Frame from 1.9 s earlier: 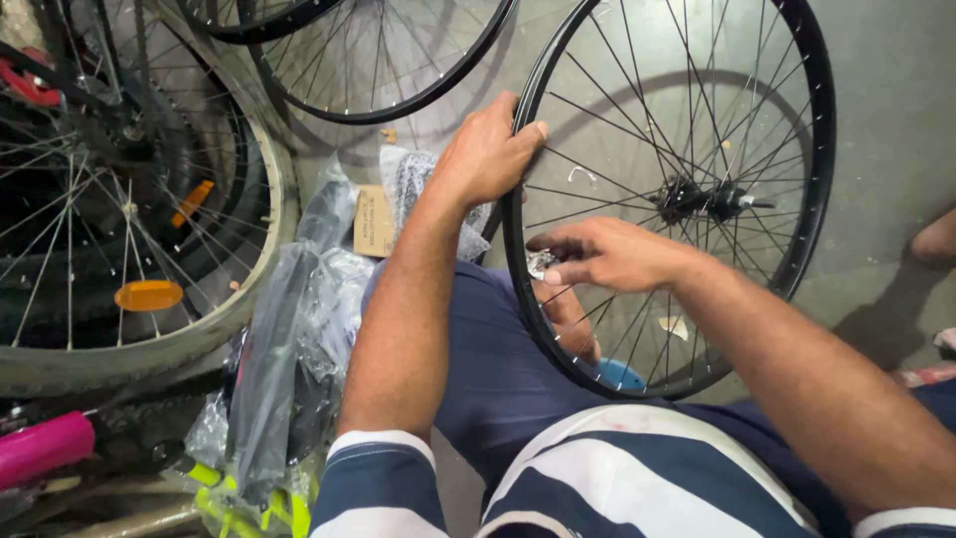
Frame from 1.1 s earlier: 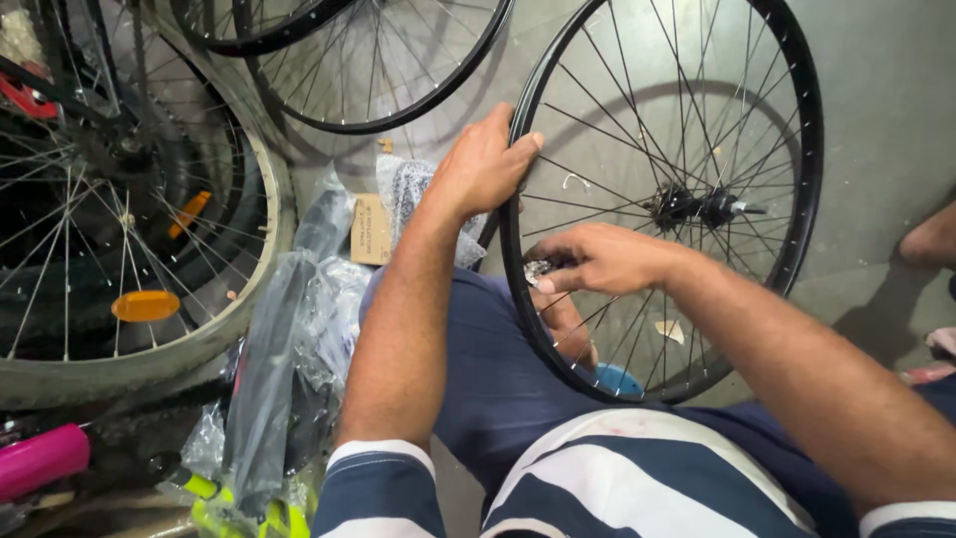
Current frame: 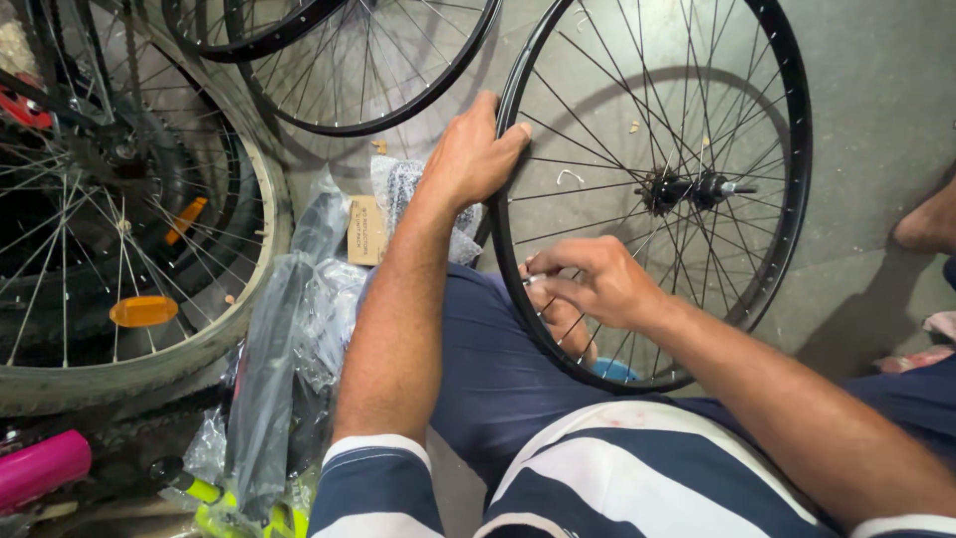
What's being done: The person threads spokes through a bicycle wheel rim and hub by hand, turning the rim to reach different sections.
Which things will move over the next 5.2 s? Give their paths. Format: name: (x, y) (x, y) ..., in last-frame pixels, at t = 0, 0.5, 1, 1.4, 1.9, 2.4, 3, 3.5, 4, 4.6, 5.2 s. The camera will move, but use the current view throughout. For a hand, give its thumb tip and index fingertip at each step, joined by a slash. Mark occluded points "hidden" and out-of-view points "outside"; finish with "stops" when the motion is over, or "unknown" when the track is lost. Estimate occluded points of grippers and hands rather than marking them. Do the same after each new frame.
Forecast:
black spoked bicycle wheel: (669, 188) (667, 191) (668, 195) (674, 200) (670, 193) (675, 195) (677, 191) (664, 207) (670, 192) (670, 197) (675, 199)
small round silver spoke wrench: (533, 278) (535, 280) (535, 283) (538, 287) (534, 283) (541, 281) (541, 276) (538, 307) (531, 266) (534, 280) (537, 283)
left hand: (525, 126)/(497, 113) (523, 127)/(499, 110) (525, 132)/(498, 107) (526, 137)/(502, 122) (522, 137)/(496, 119) (529, 133)/(501, 113) (529, 133)/(504, 115) (528, 106)/(506, 94) (524, 135)/(492, 130) (524, 127)/(493, 134) (530, 131)/(500, 134)
right hand: (542, 286)/(535, 269) (542, 304)/(530, 265) (546, 284)/(534, 272) (544, 313)/(530, 278) (544, 305)/(557, 273) (544, 303)/(533, 270) (534, 296)/(534, 270) (548, 331)/(542, 304) (542, 279)/(537, 261) (541, 298)/(534, 268) (540, 292)/(549, 270)

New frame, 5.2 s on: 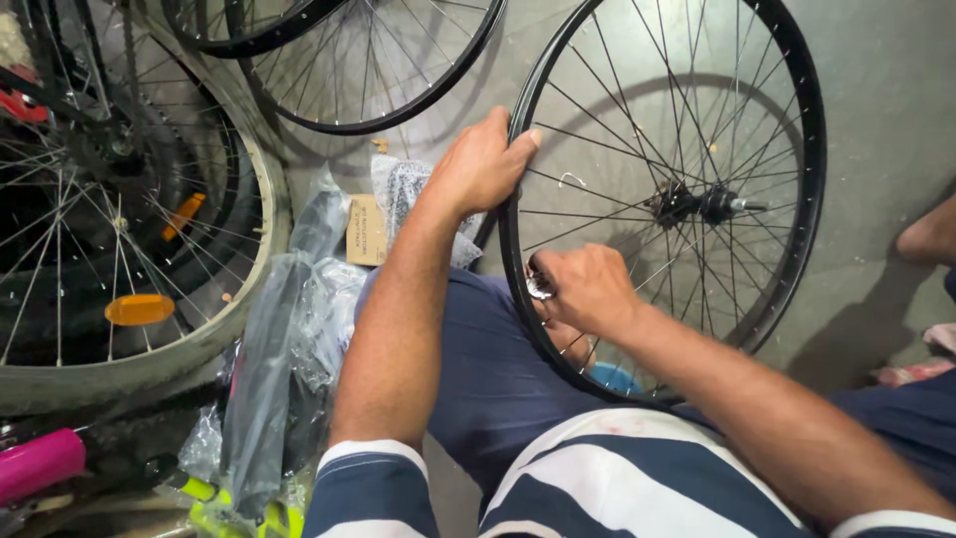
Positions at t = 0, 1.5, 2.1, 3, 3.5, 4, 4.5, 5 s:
small round silver spoke wrench: (538, 285) (569, 314) (528, 298) (528, 291) (529, 289) (529, 292) stops
left hand: (535, 131)/(503, 135) (528, 131)/(496, 138) (519, 134)/(483, 146) (516, 131)/(480, 141) (515, 134)/(479, 146) (519, 132)/(483, 140) stops
right hand: (541, 295)/(550, 272) (568, 333)/(559, 318) (539, 313)/(533, 295) (531, 307)/(526, 283) (540, 311)/(534, 290) (530, 312)/(542, 277) (528, 310)/(535, 269) (533, 303)/(527, 284)

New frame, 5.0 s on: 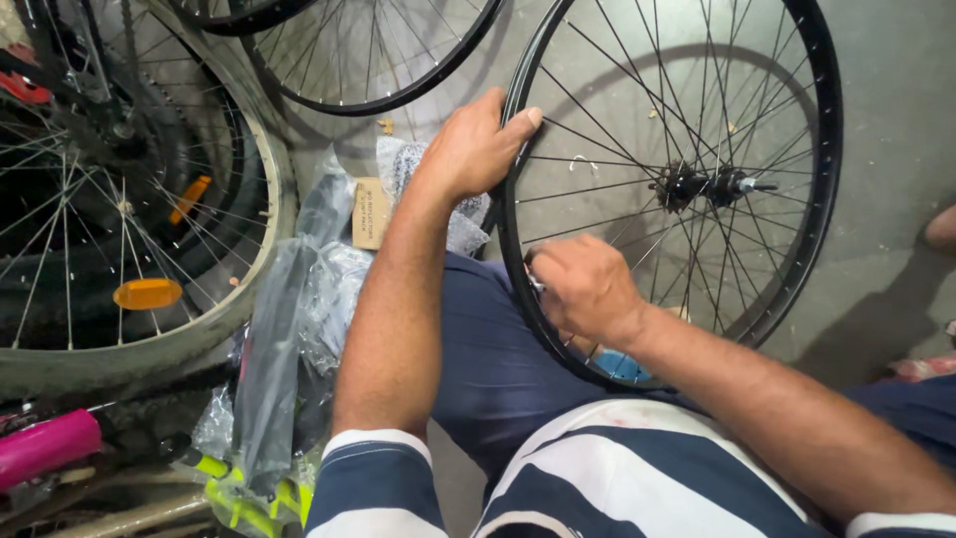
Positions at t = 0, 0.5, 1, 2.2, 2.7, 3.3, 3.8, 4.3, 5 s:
small round silver spoke wrench: (535, 279) (542, 279) (543, 279) (538, 274) (581, 290) (542, 266) stops
right hand: (546, 289)/(540, 270) (545, 291)/(540, 265) (547, 302)/(549, 275) (545, 284)/(536, 262) (572, 305)/(572, 287) (546, 274)/(543, 243) (548, 294)/(536, 254) (548, 274)/(560, 248) (541, 274)/(552, 242)

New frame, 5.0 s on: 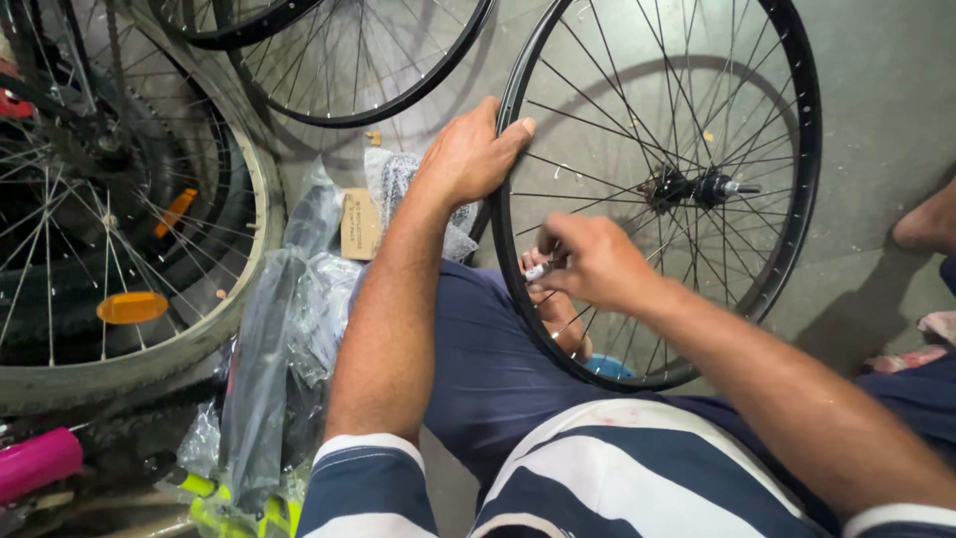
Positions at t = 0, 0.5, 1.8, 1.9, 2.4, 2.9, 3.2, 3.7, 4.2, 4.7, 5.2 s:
black spoked bicycle wheel: (674, 185) (672, 193) (657, 190) (659, 186) (657, 185) (651, 188) (649, 191) (661, 190) (662, 188) (656, 188) (664, 178)
small round silver spoke wrench: (536, 271) (533, 273) (553, 260) (538, 258) (525, 268) (517, 268) (516, 272) (523, 273) stops
left hand: (529, 122)/(496, 127) (528, 128)/(496, 130) (508, 118)/(473, 118) (507, 118)/(474, 119) (510, 116)/(478, 108) (508, 105)/(479, 111) (507, 110)/(478, 117) (515, 113)/(483, 119) stops
right hand: (533, 280)/(543, 249) (529, 281)/(534, 254) (561, 288)/(566, 269) (544, 278)/(545, 259) (531, 286)/(517, 254) (526, 277)/(502, 252) (518, 288)/(522, 267) (528, 295)/(513, 274) (537, 288)/(525, 268) (528, 290)/(525, 265) (531, 291)/(520, 258)

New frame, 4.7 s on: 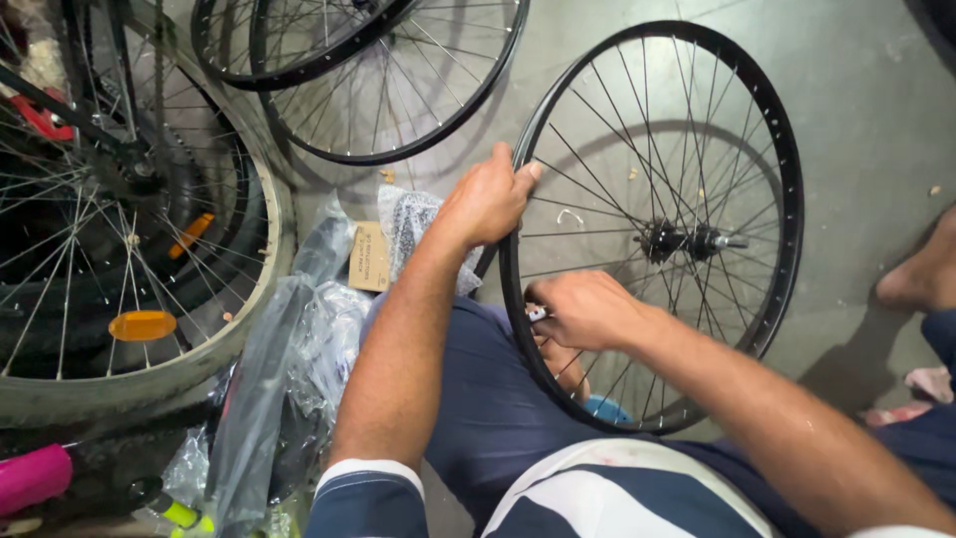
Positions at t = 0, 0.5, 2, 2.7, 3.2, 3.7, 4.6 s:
right hand: (542, 330)/(540, 306) (546, 331)/(536, 298) (548, 308)/(541, 274) (543, 303)/(546, 276) (542, 304)/(547, 291) (548, 316)/(555, 297) (538, 311)/(544, 278)

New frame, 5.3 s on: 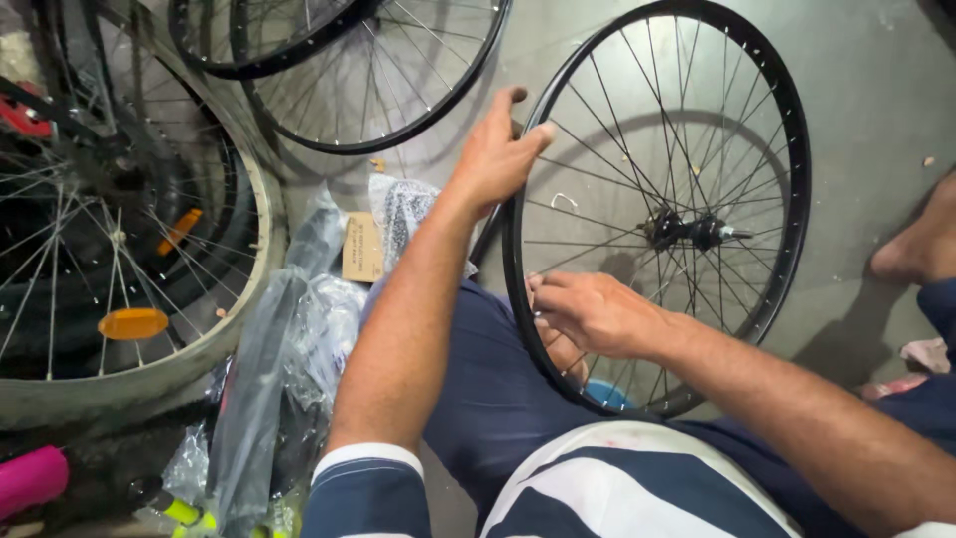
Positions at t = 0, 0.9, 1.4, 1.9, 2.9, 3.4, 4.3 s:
black spoked bicycle wheel: (672, 229) (674, 204) (675, 207) (676, 212) (676, 211) (667, 229) (679, 219)
small round silver spoke wrench: (538, 312) (537, 278) (538, 277) (537, 291) (541, 285) (537, 313) (555, 289)
left hand: (549, 129)/(520, 94) (537, 144)/(509, 140) (537, 148)/(507, 146) (542, 155)/(514, 142) (541, 159)/(513, 152) (541, 119)/(516, 108) (533, 161)/(507, 150)
right hand: (541, 324)/(535, 308) (552, 282)/(543, 272) (540, 295)/(547, 268) (541, 297)/(546, 277) (546, 308)/(526, 285) (540, 322)/(536, 312) (571, 308)/(564, 287)

